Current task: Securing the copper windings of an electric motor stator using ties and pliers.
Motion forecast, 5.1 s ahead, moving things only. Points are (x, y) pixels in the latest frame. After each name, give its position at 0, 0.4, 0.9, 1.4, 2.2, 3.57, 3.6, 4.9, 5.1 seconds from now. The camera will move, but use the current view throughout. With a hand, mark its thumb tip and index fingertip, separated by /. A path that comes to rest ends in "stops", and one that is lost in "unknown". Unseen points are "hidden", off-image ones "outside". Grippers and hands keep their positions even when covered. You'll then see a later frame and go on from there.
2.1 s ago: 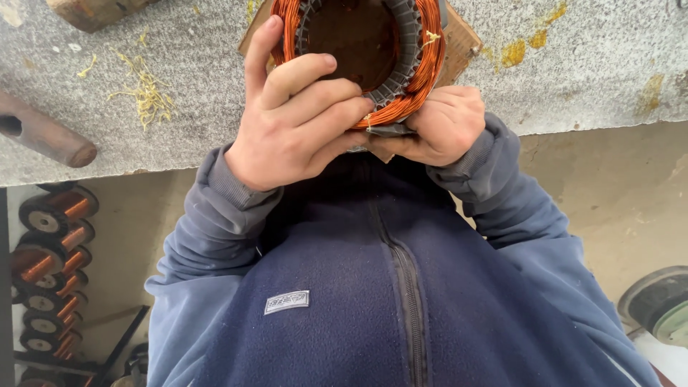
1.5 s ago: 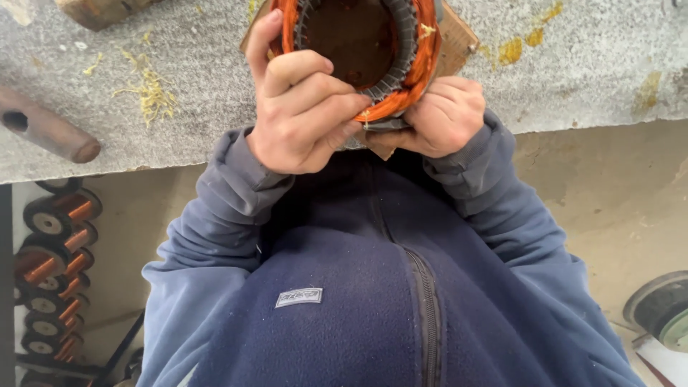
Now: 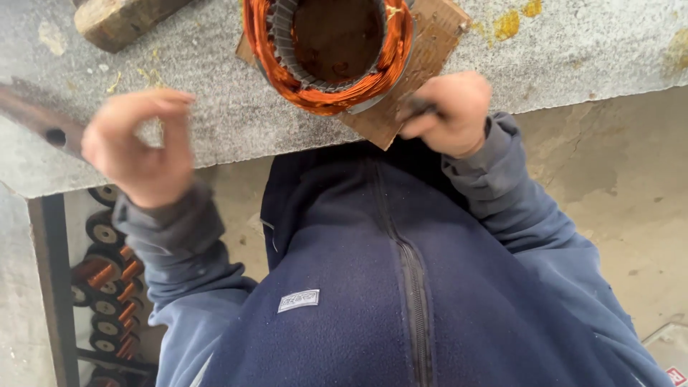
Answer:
copper-wound motor stator: (327, 38) (356, 45) (386, 38) (347, 68) (335, 50) (358, 82) (358, 83) (361, 108) (364, 110)
red-handled needle-nose pliers: (419, 106) (485, 50) outside (458, 109) (403, 158) (389, 136) stops
left hand: (175, 103)/(168, 105) (116, 128)/(112, 108) (275, 130)/(243, 90) (271, 146)/(257, 36) (332, 123)/(334, 107) (318, 112)/(345, 97) (318, 112)/(345, 96) (314, 110)/(341, 105) (318, 115)/(344, 104)
right hand: (399, 130)/(420, 110) (442, 81)/(463, 63) outside (441, 116)/(443, 88) (395, 174)/(397, 153) (397, 146)/(374, 133) (398, 146)/(375, 135) (383, 152)/(395, 138) (379, 145)/(406, 131)

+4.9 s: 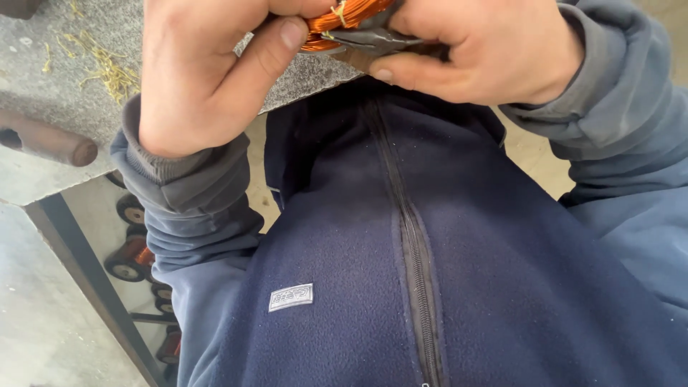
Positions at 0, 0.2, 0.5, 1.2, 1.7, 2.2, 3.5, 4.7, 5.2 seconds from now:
copper-wound motor stator: (339, 13) (341, 16) (351, 15) (317, 6) outside outside outside outside (267, 8)
red-handled needle-nose pliers: (389, 42) (393, 43) (404, 50) (416, 139) (426, 91) (404, 190) (402, 72) (394, 51) (373, 40)
pale yellow string tie: (340, 12) (340, 12) (340, 12) (340, 12) (340, 12) (340, 12) (340, 12) (324, 65) (306, 59)
pale yellow string tie: (327, 37) (329, 44) (333, 59) (319, 77) (323, 74) hidden hidden hidden hidden
left hand: (266, 31)/(304, 15) (273, 40)/(305, 13) (299, 56)/(311, 35) (304, 84)/(292, 32) (313, 79)/(302, 72) (82, 94)/(76, 93) (276, 75)/(281, 49) (278, 83)/(281, 51) (273, 69)/(275, 48)
right hand: (388, 74)/(403, 49) (381, 64)/(418, 35) (398, 58)/(431, 31) (384, 151)/(408, 123) (393, 99)/(415, 86) (401, 208)/(391, 197) (404, 100)/(386, 104) (368, 60)/(391, 27) (358, 46)/(384, 11)

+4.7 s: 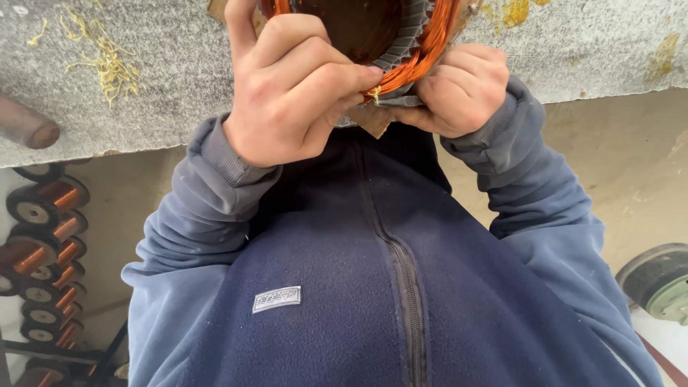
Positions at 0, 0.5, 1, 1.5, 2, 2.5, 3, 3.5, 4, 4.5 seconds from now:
copper-wound motor stator: (365, 30) (357, 41) (361, 72) (376, 6) (376, 6) (376, 6) outside outside outside outside
red-handled needle-nose pliers: (409, 101) (394, 88) (361, 107) (384, 157) (463, 103) (521, 9) stops
pale yellow string tie: (375, 94) (366, 87) (339, 130) hidden hidden hidden hidden hidden hidden hidden
left hand: (345, 96)/(364, 72) (342, 85)/(357, 69) (323, 74)/(341, 68) (379, 198)/(387, 164) (208, 113)/(236, 94) (98, 80)/(78, 11) (403, 92)/(377, 75) (397, 71)/(410, 47) (403, 101)/(406, 96) (402, 105)/(402, 83)
right hand: (393, 102)/(421, 82) (390, 89)/(420, 70) (384, 88)/(389, 85) (377, 177)/(392, 153) (454, 117)/(455, 93) (521, 56)/(544, 15) (423, 95)/(445, 62) (431, 71)/(453, 42) (433, 95)/(427, 89) (427, 108)/(425, 76)

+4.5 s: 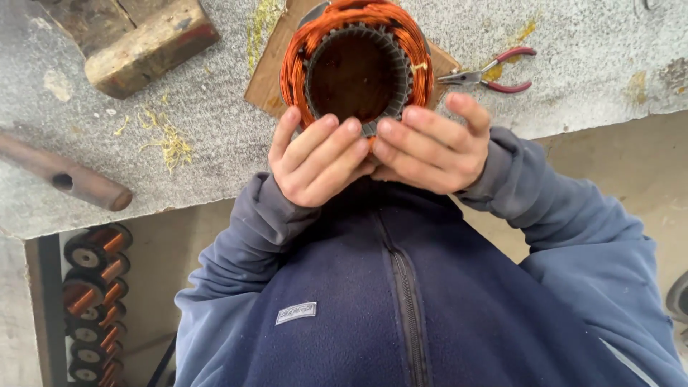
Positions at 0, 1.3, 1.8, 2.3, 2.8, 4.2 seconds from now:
copper-wound motor stator: (357, 73) (351, 30) (360, 39) (354, 47) (356, 63) (291, 81)
red-handled needle-nose pliers: (478, 76) (478, 76) (478, 76) (478, 76) (478, 76) (515, 99)
left hand: (367, 157)/(360, 141) outside outside (315, 88)/(283, 19) (267, 111)/(265, 27) (306, 142)/(307, 134)
right hand: (386, 158)/(376, 134) outside outside (431, 28)/outside (441, 144)/(426, 21) (496, 115)/(486, 102)

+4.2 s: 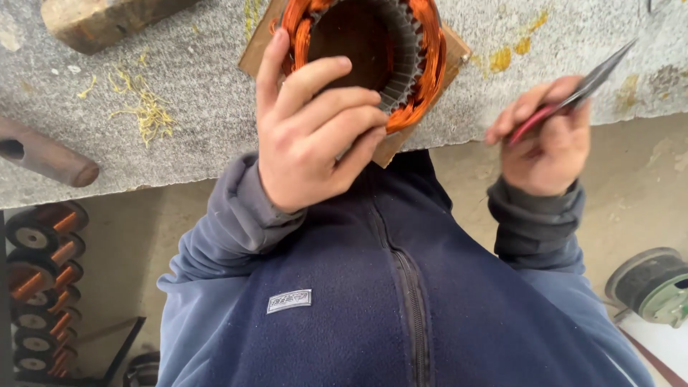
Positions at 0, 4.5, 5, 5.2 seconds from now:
copper-wound motor stator: (363, 52) (368, 112) (373, 121) (375, 117)
red-handled needle-nose pliers: (575, 97) (406, 108) (411, 117) (413, 121)
left hand: (371, 124)/(376, 115) (352, 119)/(355, 111) (355, 118)/(360, 117) unknown
right hand: (567, 113)/(552, 97) (388, 117)/(398, 106) unknown

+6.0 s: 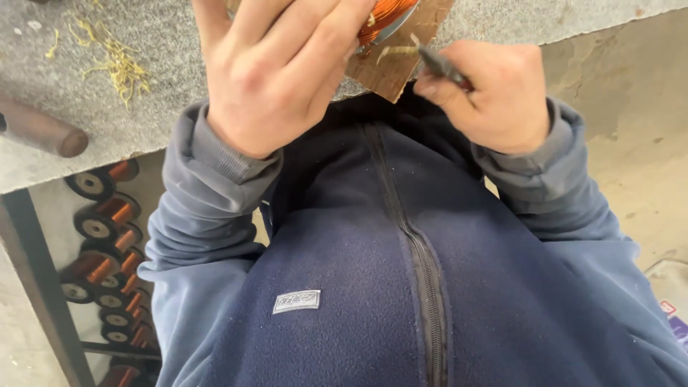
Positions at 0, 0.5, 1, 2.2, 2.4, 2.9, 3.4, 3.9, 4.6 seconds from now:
copper-wound motor stator: (371, 13) outside outside outside outside outside outside outside outside
red-handled needle-nose pliers: (443, 68) (456, 59) (425, 134) (458, 45) (445, 47) (431, 59) (412, 60) (412, 62) (390, 156)
pale yellow string tie: hidden hidden (368, 27) (368, 27) (368, 27) (391, 53) (386, 49) (381, 59) (357, 164)
pale yellow string tie: (398, 49) (416, 36) (384, 132) hidden hidden hidden hidden hidden hidden
left hand: (318, 42)/outside (325, 42)/outside (361, 143)/(364, 121) (344, 50)/(360, 23) (347, 52)/(359, 26) (348, 69)/(365, 25) (358, 48)/(360, 23) (359, 59)/(363, 32) (338, 149)/(325, 89)
right hand: (424, 84)/(437, 78) (437, 72)/(443, 78) (409, 154)/(403, 132) (505, 18)/outside (491, 22)/outside (402, 67)/(438, 44) (379, 65)/(418, 45) (384, 65)/(420, 49) (371, 181)/(383, 155)

